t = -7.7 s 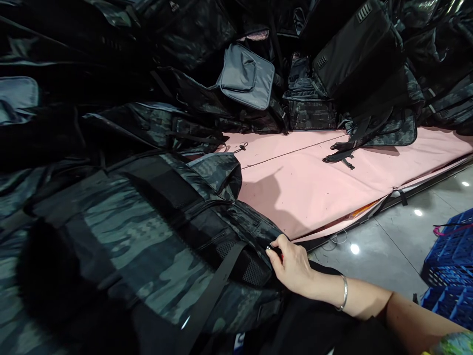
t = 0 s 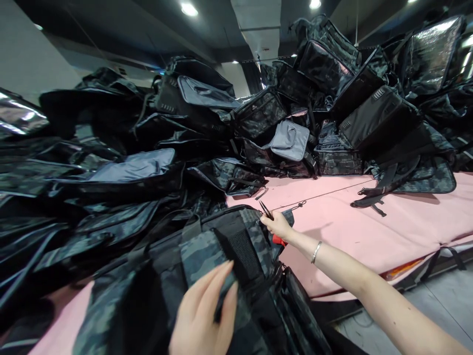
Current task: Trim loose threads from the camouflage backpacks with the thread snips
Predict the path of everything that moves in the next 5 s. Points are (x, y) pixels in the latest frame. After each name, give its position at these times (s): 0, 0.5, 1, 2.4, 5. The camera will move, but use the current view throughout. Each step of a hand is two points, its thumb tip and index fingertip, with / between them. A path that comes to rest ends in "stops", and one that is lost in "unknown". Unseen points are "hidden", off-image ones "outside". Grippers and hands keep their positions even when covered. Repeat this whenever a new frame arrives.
camouflage backpack: (203, 291) (200, 274) (212, 273) (210, 276) hidden
red-handled thread snips: (268, 215) (269, 216) (270, 225) (268, 227) hidden
right hand: (261, 219)/(263, 222) (265, 219)/(265, 220) (272, 229)/(270, 227) (271, 228)/(270, 228) unknown

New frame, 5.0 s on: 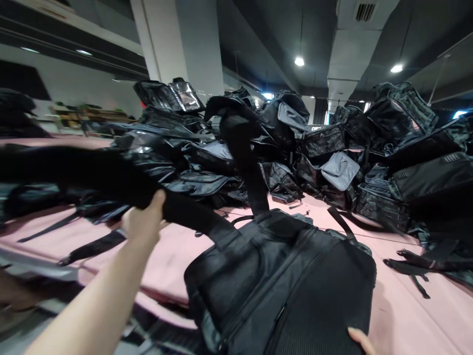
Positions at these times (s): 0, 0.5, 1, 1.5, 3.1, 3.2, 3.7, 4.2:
camouflage backpack: hidden (291, 294) (297, 277) (294, 273) (297, 279) (301, 282) (312, 298) (296, 256)
red-handled thread snips: hidden hidden (389, 257) (364, 288) (332, 302) (347, 316) (395, 296) (323, 282)

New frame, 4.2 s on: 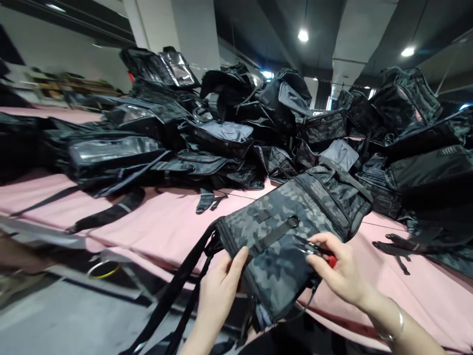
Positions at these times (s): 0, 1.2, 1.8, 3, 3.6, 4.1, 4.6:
red-handled thread snips: (316, 250) (273, 256) (298, 241) (328, 226) (332, 227) (331, 227) (316, 239)
left hand: (247, 252)/(244, 269) (246, 262)/(249, 261) (263, 244)/(262, 254) (290, 227)/(301, 213) (288, 219)/(292, 218) (296, 224)/(295, 229) (296, 221)/(291, 228)
right hand: (311, 256)/(309, 246) (276, 262)/(274, 259) (290, 246)/(292, 237) (326, 225)/(325, 223) (328, 225)/(327, 223) (327, 227)/(327, 224) (312, 242)/(312, 236)

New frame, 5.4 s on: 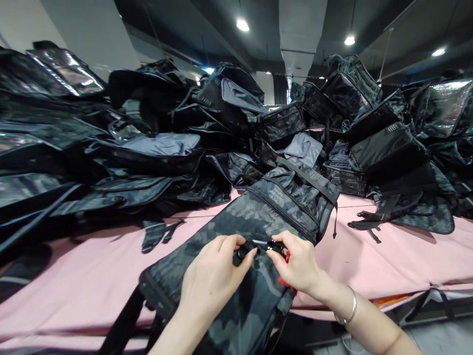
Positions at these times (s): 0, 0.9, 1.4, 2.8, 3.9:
left hand: (250, 250)/(243, 246) (250, 253)/(242, 249) (250, 251)/(243, 247) (246, 241)/(247, 249) (245, 242)/(244, 252)

